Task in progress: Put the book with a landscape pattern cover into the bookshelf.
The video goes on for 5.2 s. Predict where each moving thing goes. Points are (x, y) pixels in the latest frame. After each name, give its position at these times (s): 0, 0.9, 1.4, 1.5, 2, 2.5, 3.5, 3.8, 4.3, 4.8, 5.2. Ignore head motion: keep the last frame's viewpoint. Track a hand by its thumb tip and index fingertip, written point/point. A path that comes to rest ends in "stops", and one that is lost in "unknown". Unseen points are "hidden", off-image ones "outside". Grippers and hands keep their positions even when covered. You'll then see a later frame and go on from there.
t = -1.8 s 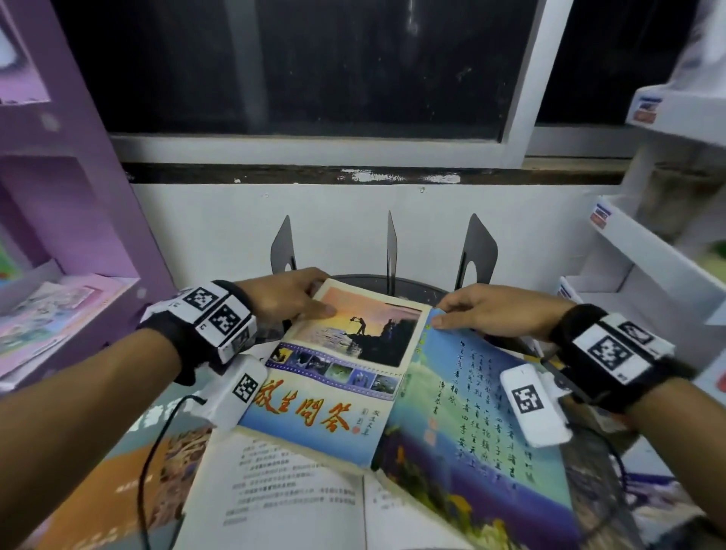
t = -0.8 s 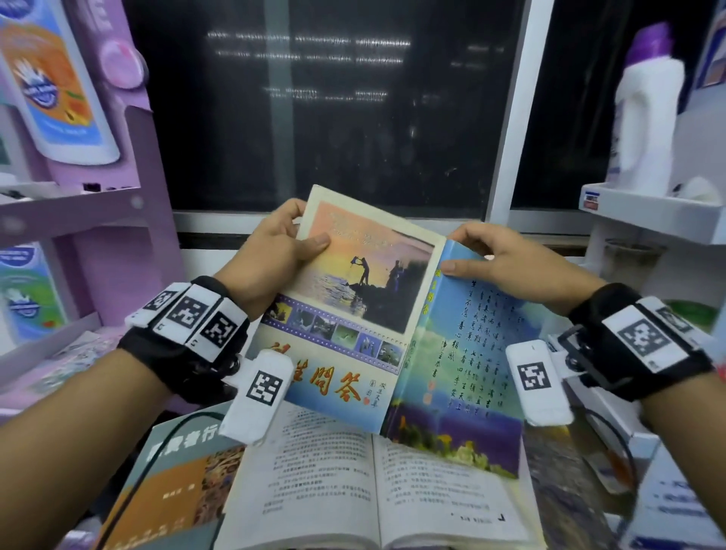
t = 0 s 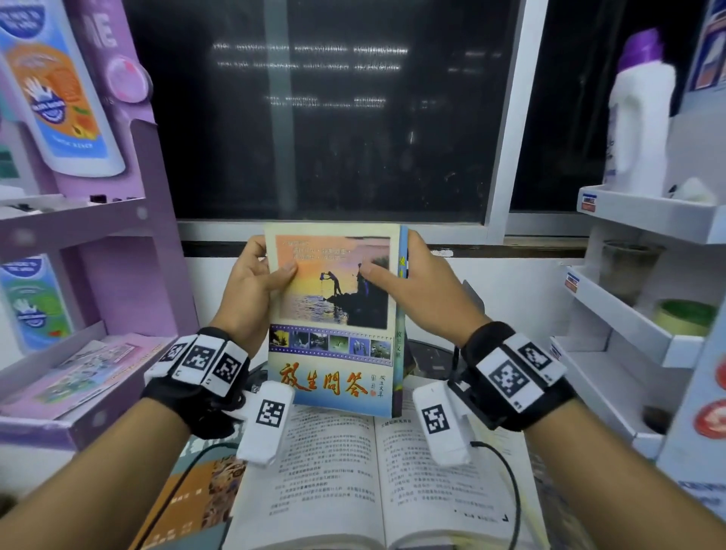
landscape cover book: (336, 320) (323, 348) (324, 339) (322, 337) (328, 292) (324, 301) (299, 325) (297, 326) (297, 327) (300, 323) (310, 321)
left hand: (296, 264)/(290, 244) (290, 228)/(315, 237) (304, 224)/(327, 222) (300, 222)/(320, 218) (301, 274)/(305, 266) (307, 299)/(312, 293) (294, 304)/(305, 294) (290, 310)/(302, 295) (291, 314)/(302, 299) (295, 329)/(298, 322) (304, 354)/(306, 352)
right hand: (363, 258)/(379, 243) (292, 282)/(301, 240) (324, 265)/(312, 252) (325, 260)/(314, 242) (339, 232)/(337, 219) (338, 254)/(341, 241) (296, 293)/(303, 294) (289, 318)/(297, 284) (292, 332)/(303, 302) (309, 343)/(315, 286) (354, 367)/(360, 345)

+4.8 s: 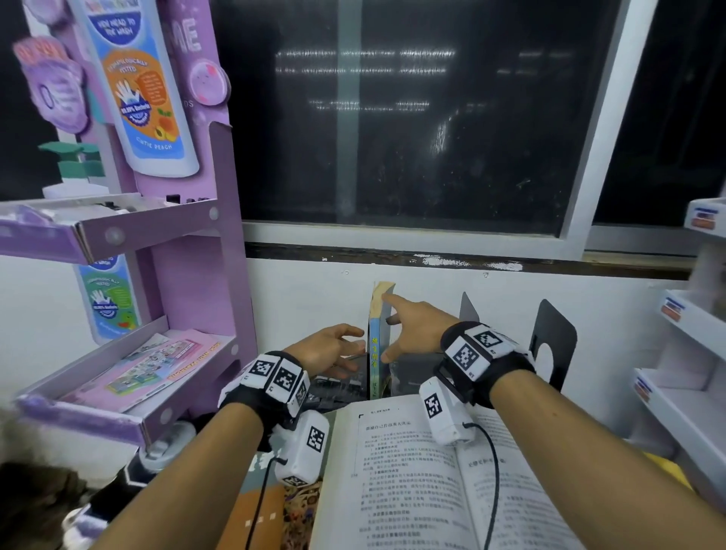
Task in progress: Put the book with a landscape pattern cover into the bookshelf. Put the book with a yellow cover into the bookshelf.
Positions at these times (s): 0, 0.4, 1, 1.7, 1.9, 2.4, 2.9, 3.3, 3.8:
landscape cover book: (378, 340) (401, 355) stops
yellow cover book: (454, 476) (454, 476) (449, 478) (447, 472) (448, 465) (452, 388) (434, 369) (413, 359) (398, 361)
left hand: (365, 344)/(365, 336) (377, 373)/(378, 371) (389, 414)/(378, 420) (392, 396)/(378, 385) (387, 387)/(378, 378) (393, 314)/(387, 300) (364, 309)/(336, 288) (355, 300)/(347, 291) (380, 273)/(389, 281)
right hand: (382, 360)/(385, 298) (436, 395)/(437, 367) (496, 435)/(497, 416) (498, 429)/(506, 405) (503, 423)/(511, 394) (518, 340)/(523, 317) (532, 302)/(541, 281) (485, 282)/(499, 254) (406, 280)/(423, 260)

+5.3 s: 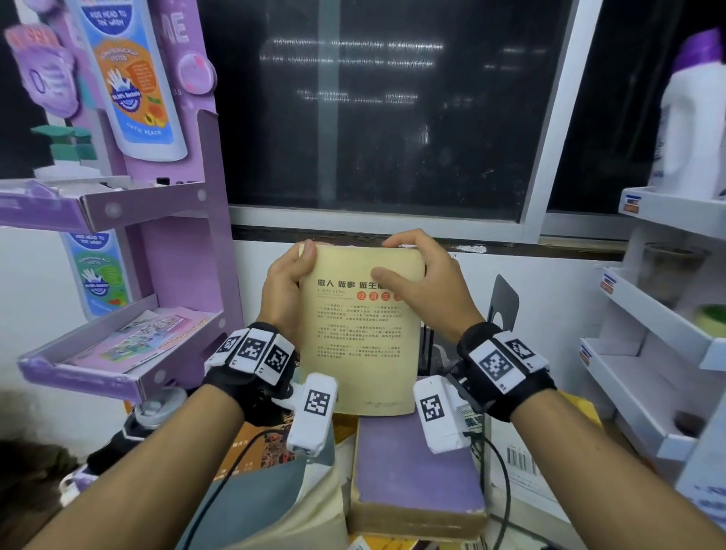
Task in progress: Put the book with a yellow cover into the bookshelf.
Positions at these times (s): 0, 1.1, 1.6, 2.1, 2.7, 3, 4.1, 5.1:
yellow cover book: (360, 329) (368, 333) (404, 300) (383, 288) (360, 309) (351, 310) (346, 311) (342, 317)
left hand: (315, 240)/(335, 255) (331, 233)/(356, 243) (348, 266)/(348, 258) (361, 278)/(364, 271) (360, 276)/(358, 268) (354, 276)/(354, 269) (353, 276)/(355, 271) (333, 290)/(334, 283)
right hand: (375, 268)/(387, 246) (380, 275)/(369, 240) (418, 252)/(422, 219) (400, 259)/(400, 236) (366, 286)/(370, 264) (357, 290)/(360, 281) (347, 317)/(356, 281) (349, 317)/(364, 286)

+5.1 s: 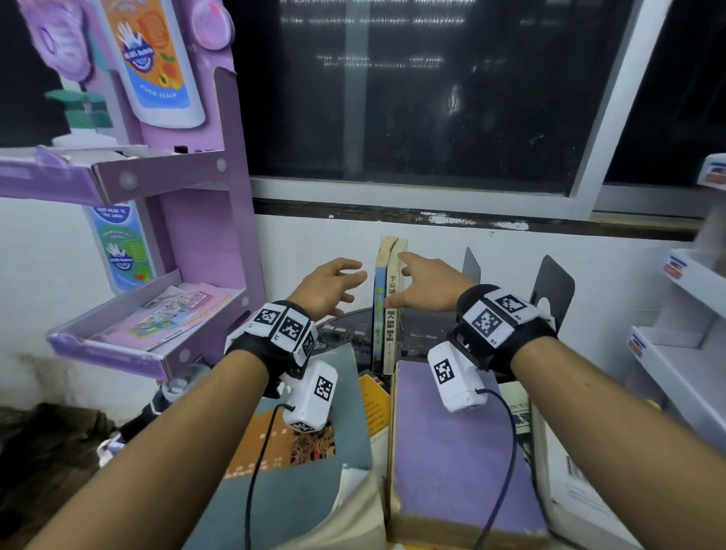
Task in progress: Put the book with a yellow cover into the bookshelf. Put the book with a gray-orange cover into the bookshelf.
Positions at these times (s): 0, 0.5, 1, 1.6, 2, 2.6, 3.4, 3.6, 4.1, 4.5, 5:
gray-orange cover book: (297, 454) (297, 454) (292, 448) (292, 444) (285, 408) (299, 350) (288, 359) (280, 369) (301, 388) (313, 380) (313, 373)
left hand: (364, 271)/(364, 264) (307, 313)/(303, 307) (268, 380)/(254, 379) (260, 399)/(241, 364) (242, 355)/(223, 314) (265, 306)/(224, 262) (214, 276)/(256, 267) (223, 282)/(262, 271) (275, 272)/(279, 249) (272, 273)/(280, 257) (287, 276)/(288, 253)
right hand: (382, 302)/(398, 267) (349, 327)/(369, 289) (310, 380)/(347, 372) (331, 415)/(352, 388) (331, 385)/(348, 334) (342, 306)/(359, 253) (301, 290)/(326, 258) (258, 299)/(294, 258) (237, 320)/(267, 293) (291, 315)/(300, 284) (303, 304)/(312, 257)

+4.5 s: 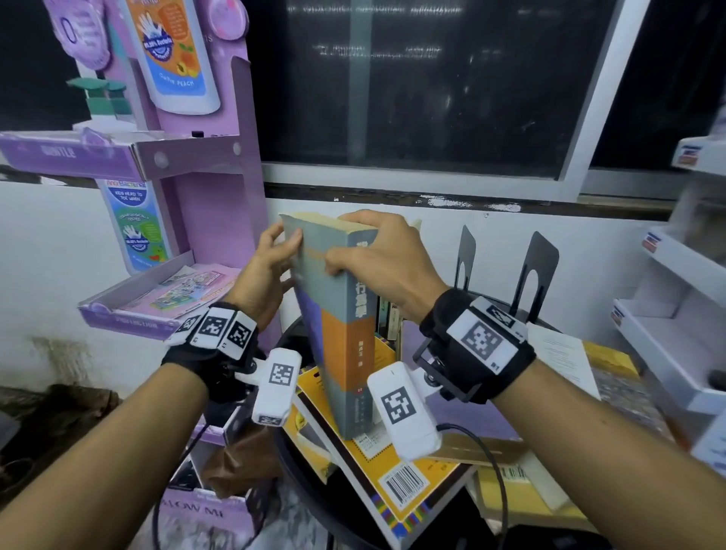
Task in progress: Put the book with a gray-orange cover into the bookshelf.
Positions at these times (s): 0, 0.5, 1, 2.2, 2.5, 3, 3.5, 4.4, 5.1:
gray-orange cover book: (337, 323) (342, 314) (378, 273) (498, 240) (486, 228) (449, 230) (426, 238) (422, 245) (421, 245)
left hand: (302, 234)/(305, 224) (318, 231)/(312, 220) (348, 181)/(349, 175) (418, 225)/(405, 213) (422, 230)/(412, 221) (409, 235)/(410, 226) (406, 232)/(405, 221) (402, 242)/(398, 223) (404, 246)/(401, 228)
right hand: (324, 262)/(330, 238) (335, 251)/(339, 215) (366, 204)/(376, 177) (482, 178)/(495, 153) (476, 178)/(489, 159) (449, 193)/(457, 184) (426, 217)/(433, 206) (402, 249)/(414, 215) (399, 269)/(416, 218)

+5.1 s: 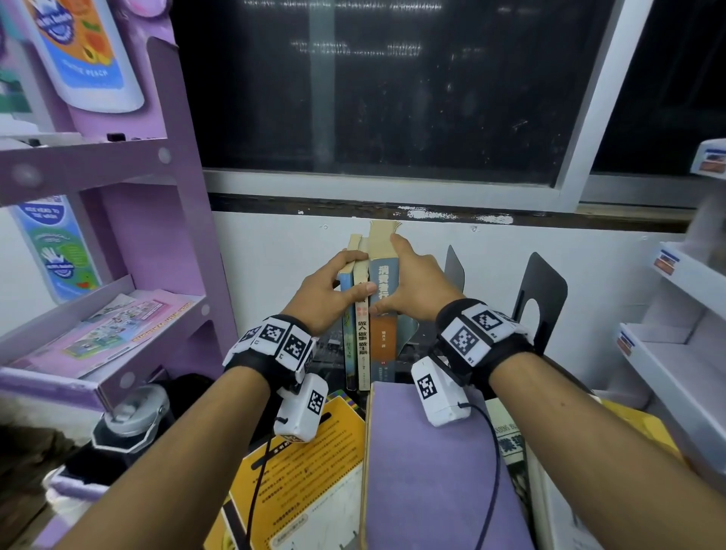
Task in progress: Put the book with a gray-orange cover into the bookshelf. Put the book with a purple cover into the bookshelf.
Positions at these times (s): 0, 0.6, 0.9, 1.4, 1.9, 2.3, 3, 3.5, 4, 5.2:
gray-orange cover book: (385, 308) (382, 310) (405, 338) stops
thick purple cover book: (440, 467) (440, 467) (440, 467) (440, 467) (433, 470) (434, 468) (427, 400) (423, 398) (425, 407) (436, 413)
left hand: (372, 281)/(367, 257) (370, 282)/(364, 253) (369, 294)/(346, 251) (382, 356)/(350, 327) (416, 435)/(375, 389) (399, 456)/(386, 396) (396, 389)/(375, 306) (391, 389)/(366, 290) (392, 397)/(373, 296) (411, 324)/(412, 289)
right hand: (366, 311)/(388, 243) (373, 316)/(391, 237) (390, 324)/(402, 254) (431, 383)/(446, 355) (449, 436)/(475, 409) (468, 467)/(469, 406) (460, 391)/(470, 315) (432, 352)/(484, 282) (432, 369)/(486, 298) (456, 388)/(458, 307)

